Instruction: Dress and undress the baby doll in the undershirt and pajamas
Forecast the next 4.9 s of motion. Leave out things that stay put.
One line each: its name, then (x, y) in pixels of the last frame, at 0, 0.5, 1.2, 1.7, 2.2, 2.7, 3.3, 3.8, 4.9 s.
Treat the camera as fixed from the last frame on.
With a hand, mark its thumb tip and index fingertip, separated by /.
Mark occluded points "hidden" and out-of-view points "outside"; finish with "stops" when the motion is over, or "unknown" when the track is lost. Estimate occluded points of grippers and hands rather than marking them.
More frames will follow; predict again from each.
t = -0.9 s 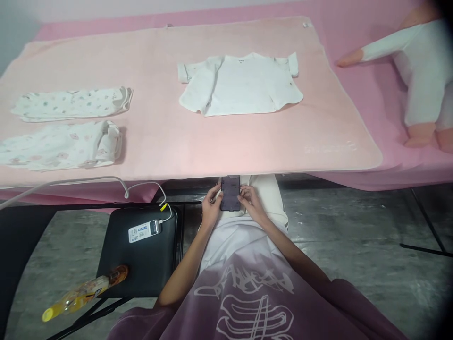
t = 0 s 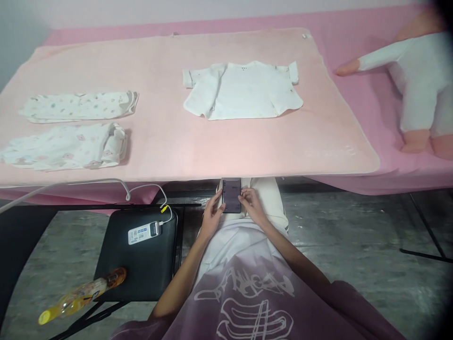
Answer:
left hand: (225, 203)/(222, 192) (220, 186)/(224, 185) (227, 190)/(226, 178) (227, 191)/(228, 179) (231, 195)/(227, 179) (234, 195)/(229, 179) (231, 190)/(229, 179) (236, 196)/(229, 179) (231, 190)/(229, 179)
right hand: (239, 196)/(242, 192) (240, 199)/(240, 200) (233, 202)/(241, 189) (242, 197)/(242, 191) (246, 194)/(245, 188) (245, 193)/(242, 180) stops

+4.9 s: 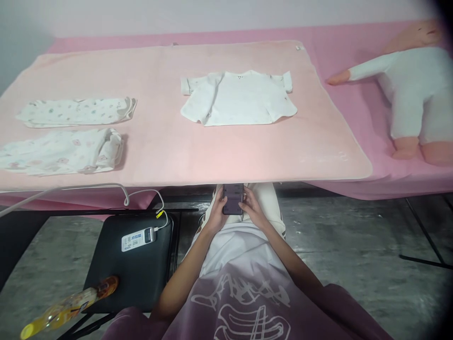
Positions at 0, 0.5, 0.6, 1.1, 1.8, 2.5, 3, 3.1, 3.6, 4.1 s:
left hand: (227, 196)/(225, 184) (224, 195)/(224, 184) (225, 196)/(224, 184) (233, 203)/(224, 183) (225, 195)/(225, 184) stops

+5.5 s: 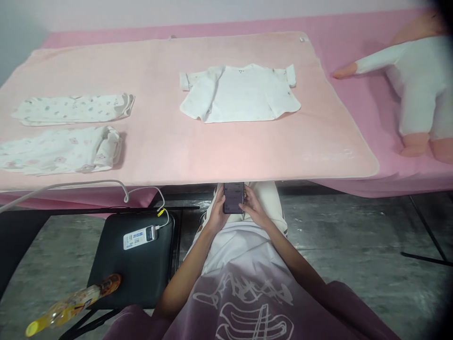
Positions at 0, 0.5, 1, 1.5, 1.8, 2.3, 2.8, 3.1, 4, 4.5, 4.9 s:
left hand: (225, 195)/(225, 183) (234, 203)/(225, 183) (234, 202)/(225, 183) (227, 194)/(225, 183) (225, 195)/(225, 183) (224, 194)/(226, 183) (224, 194)/(225, 182) (224, 193)/(224, 182) (224, 197)/(227, 186) (215, 198)/(219, 189) (223, 208)/(218, 192)

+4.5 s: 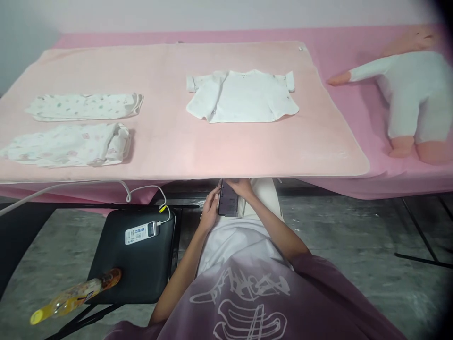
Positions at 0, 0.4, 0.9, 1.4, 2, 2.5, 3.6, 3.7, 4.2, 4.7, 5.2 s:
left hand: (217, 195)/(220, 187) (224, 204)/(220, 189) (231, 211)/(221, 189) (237, 216)/(222, 188) stops
right hand: (222, 177)/(227, 168) (233, 175)/(228, 170) (236, 183)/(230, 176) (234, 193)/(232, 180) (229, 190)/(231, 179) (234, 188)/(235, 175) (233, 192)/(240, 178) (237, 186)/(241, 176) (237, 192)/(242, 178) (237, 191)/(241, 178) (236, 200)/(241, 181)

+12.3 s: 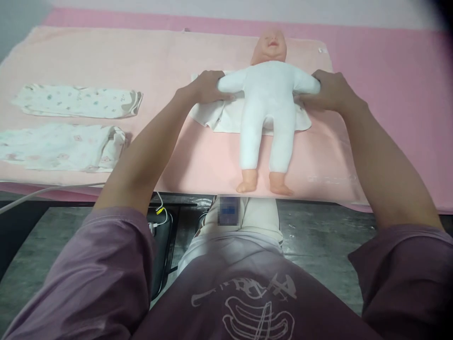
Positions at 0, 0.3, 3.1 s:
baby doll with white cloth body: (270, 97) (270, 99) (238, 84)
right hand: (297, 100)/(307, 88) (303, 98)/(312, 88) (264, 81)/(263, 61)

